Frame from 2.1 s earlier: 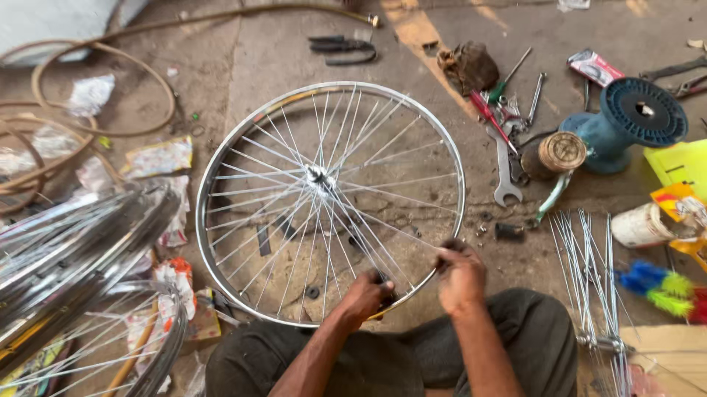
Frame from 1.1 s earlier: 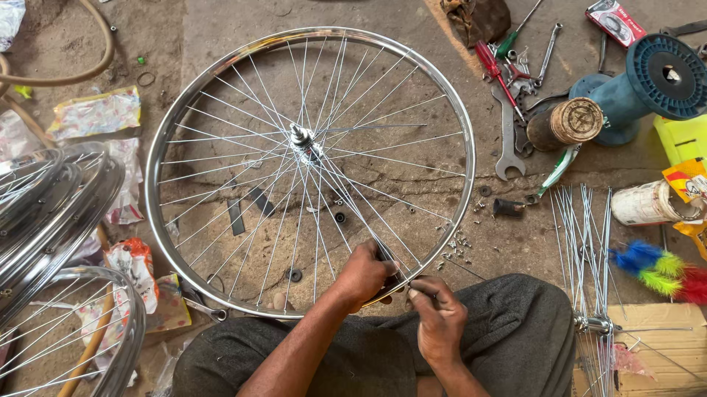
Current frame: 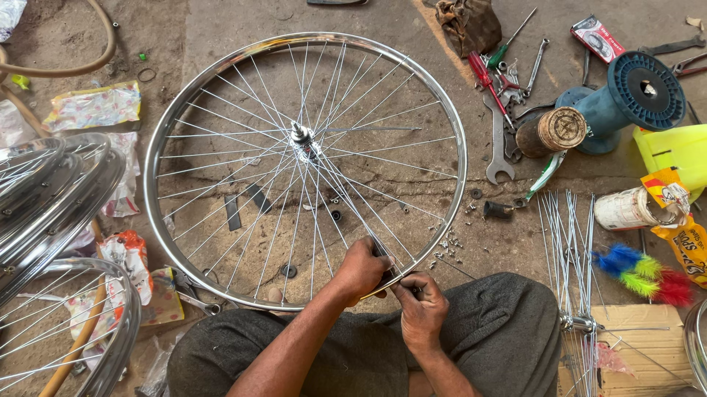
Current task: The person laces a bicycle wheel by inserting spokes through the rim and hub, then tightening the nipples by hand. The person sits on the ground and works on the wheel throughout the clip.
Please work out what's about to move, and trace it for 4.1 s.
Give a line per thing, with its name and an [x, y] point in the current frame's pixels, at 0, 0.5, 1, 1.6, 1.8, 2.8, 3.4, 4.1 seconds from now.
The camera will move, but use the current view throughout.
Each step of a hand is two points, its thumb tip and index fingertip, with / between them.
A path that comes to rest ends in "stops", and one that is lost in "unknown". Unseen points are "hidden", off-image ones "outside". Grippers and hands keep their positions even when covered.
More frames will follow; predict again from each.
left hand: [390, 256]/[385, 261] [390, 257]/[386, 259] [381, 255]/[380, 257] [391, 259]/[381, 269] [393, 263]/[388, 270] [392, 258]/[381, 271] [389, 260]/[381, 271] [392, 259]/[376, 273]

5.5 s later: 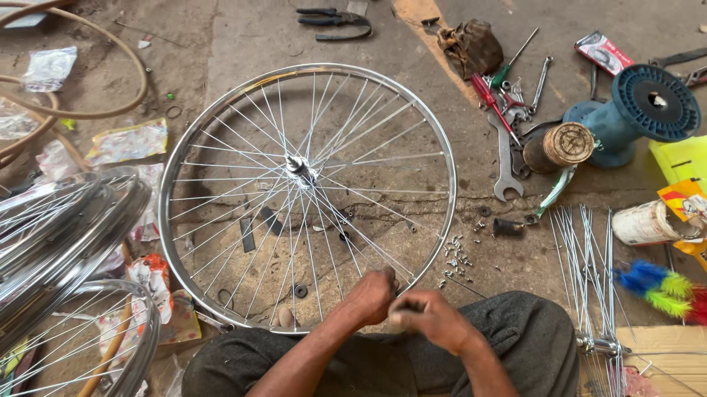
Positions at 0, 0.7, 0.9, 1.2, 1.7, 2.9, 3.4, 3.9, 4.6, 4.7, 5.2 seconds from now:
silver spoked bicycle wheel: [307, 194] [308, 194] [342, 192] [330, 193] [331, 193] [336, 194] [340, 181] [336, 189] [325, 189] stops
left hand: [397, 287]/[389, 290] [409, 297]/[403, 292] [428, 293]/[414, 297] [423, 284]/[409, 289] [419, 295]/[419, 289] [421, 310]/[413, 298] [407, 298]/[404, 281] [408, 278]/[408, 289] [408, 275]/[408, 285] [408, 276]/[407, 289] [411, 277]/[408, 292]
right hand: [391, 319]/[390, 318] [394, 263]/[397, 254] [440, 273]/[448, 266] [445, 255]/[447, 252] [365, 260]/[380, 241] [333, 178]/[351, 182] [357, 186]/[367, 189] [442, 169]/[443, 163] [439, 294]/[440, 291] [427, 305]/[428, 298] [415, 304]/[422, 300]

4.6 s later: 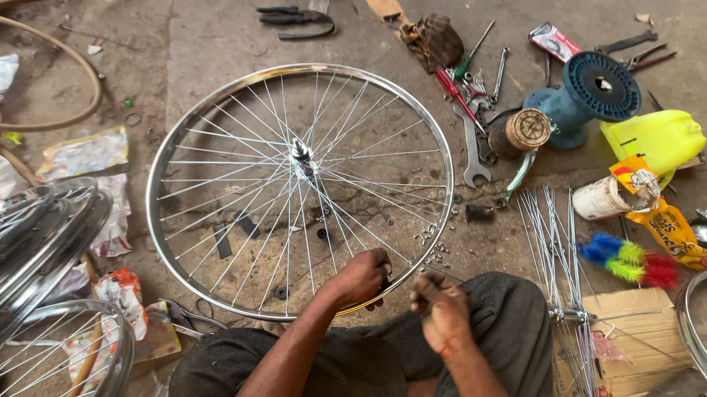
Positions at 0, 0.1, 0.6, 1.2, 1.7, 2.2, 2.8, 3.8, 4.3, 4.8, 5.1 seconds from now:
left hand: [388, 265]/[389, 274] [388, 265]/[389, 278] [391, 266]/[389, 282] [392, 271]/[392, 280] [388, 264]/[386, 273] [389, 269]/[379, 283] [386, 270]/[378, 283] [386, 273]/[381, 283] [354, 276]/[337, 278] [328, 170]/[323, 170] [321, 153]/[318, 155]
right hand: [420, 281]/[420, 277] [409, 292]/[409, 285] [397, 292]/[403, 288] [395, 286]/[401, 282] [391, 287]/[398, 281] [389, 286]/[393, 283] [389, 285]/[391, 283] [381, 286]/[383, 281] [435, 252]/[430, 247] [442, 253]/[439, 246] [424, 253]/[423, 250]

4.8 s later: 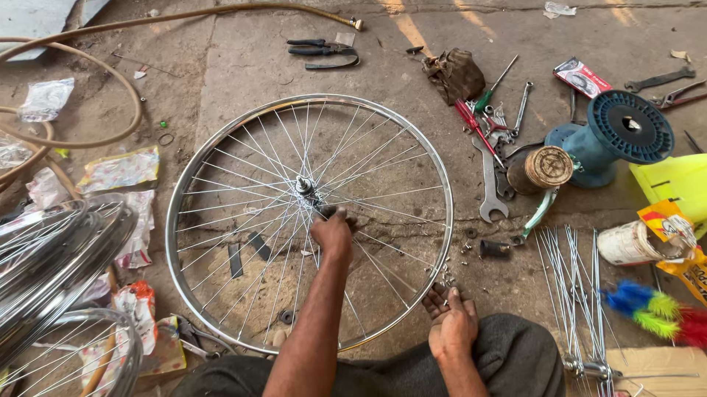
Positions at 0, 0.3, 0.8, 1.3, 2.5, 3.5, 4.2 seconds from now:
left hand: [342, 201]/[338, 200] [337, 183]/[334, 185] [325, 201]/[335, 200] [356, 239]/[362, 243] [389, 293]/[384, 300] [393, 294]/[386, 299] [383, 294]/[377, 294]
right hand: [456, 290]/[453, 282] [437, 289]/[435, 286] [430, 289]/[428, 284] [426, 286]/[425, 284] [407, 330]/[403, 321] [395, 323]/[401, 321] [391, 322]/[400, 317]

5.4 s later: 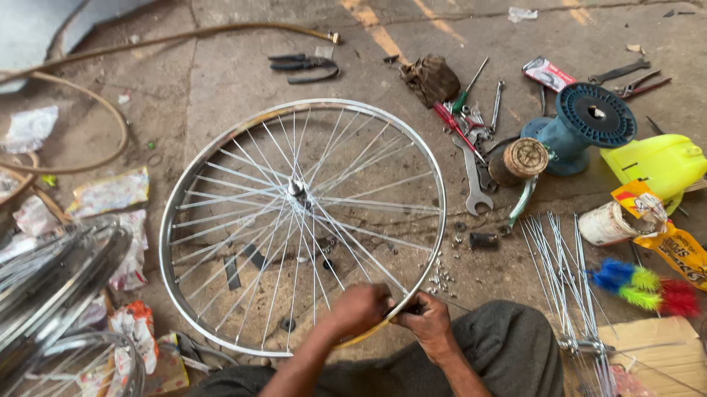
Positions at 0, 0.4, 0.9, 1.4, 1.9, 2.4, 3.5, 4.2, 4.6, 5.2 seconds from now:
left hand: [391, 297]/[383, 305] [389, 297]/[377, 312] [393, 298]/[381, 312] [385, 291]/[378, 289] [383, 314]/[382, 301] [387, 296]/[385, 308] [392, 291]/[392, 303] [389, 288]/[390, 304] [390, 289]/[390, 303] [393, 310]/[389, 321]
right hand: [392, 317]/[398, 308] [391, 309]/[395, 307] [389, 312]/[392, 308] [375, 335]/[378, 328] [367, 354]/[367, 347] [435, 302]/[427, 291] [405, 308]/[408, 300] [399, 309]/[406, 302] [396, 307]/[403, 299] [400, 326]/[409, 318]

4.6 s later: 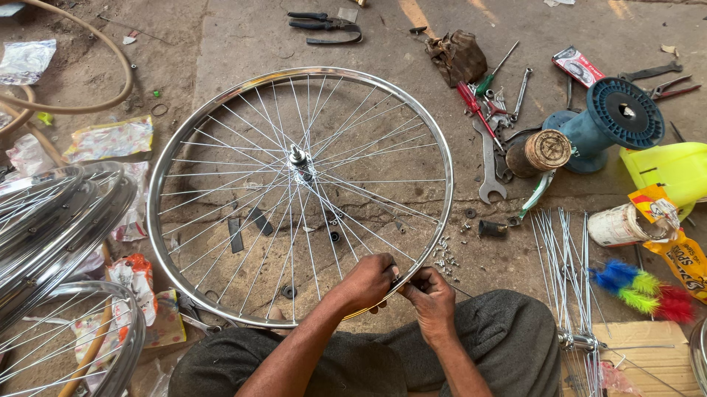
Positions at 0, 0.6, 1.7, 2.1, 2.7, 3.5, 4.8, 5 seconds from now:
silver spoked bicycle wheel: [299, 191] [315, 198] [312, 195] [310, 194] [305, 196] stops
left hand: [396, 268]/[394, 281] [397, 288]/[391, 299] [396, 278]/[381, 293] [394, 280]/[381, 296] [395, 276]/[382, 297] [343, 209]/[327, 216] [366, 217]/[361, 220] [360, 221]/[360, 226]
right hand: [399, 285]/[406, 279] [401, 305]/[410, 298] [396, 296]/[404, 294] [394, 298]/[402, 292] [391, 293]/[392, 290] [418, 267]/[418, 258] stops

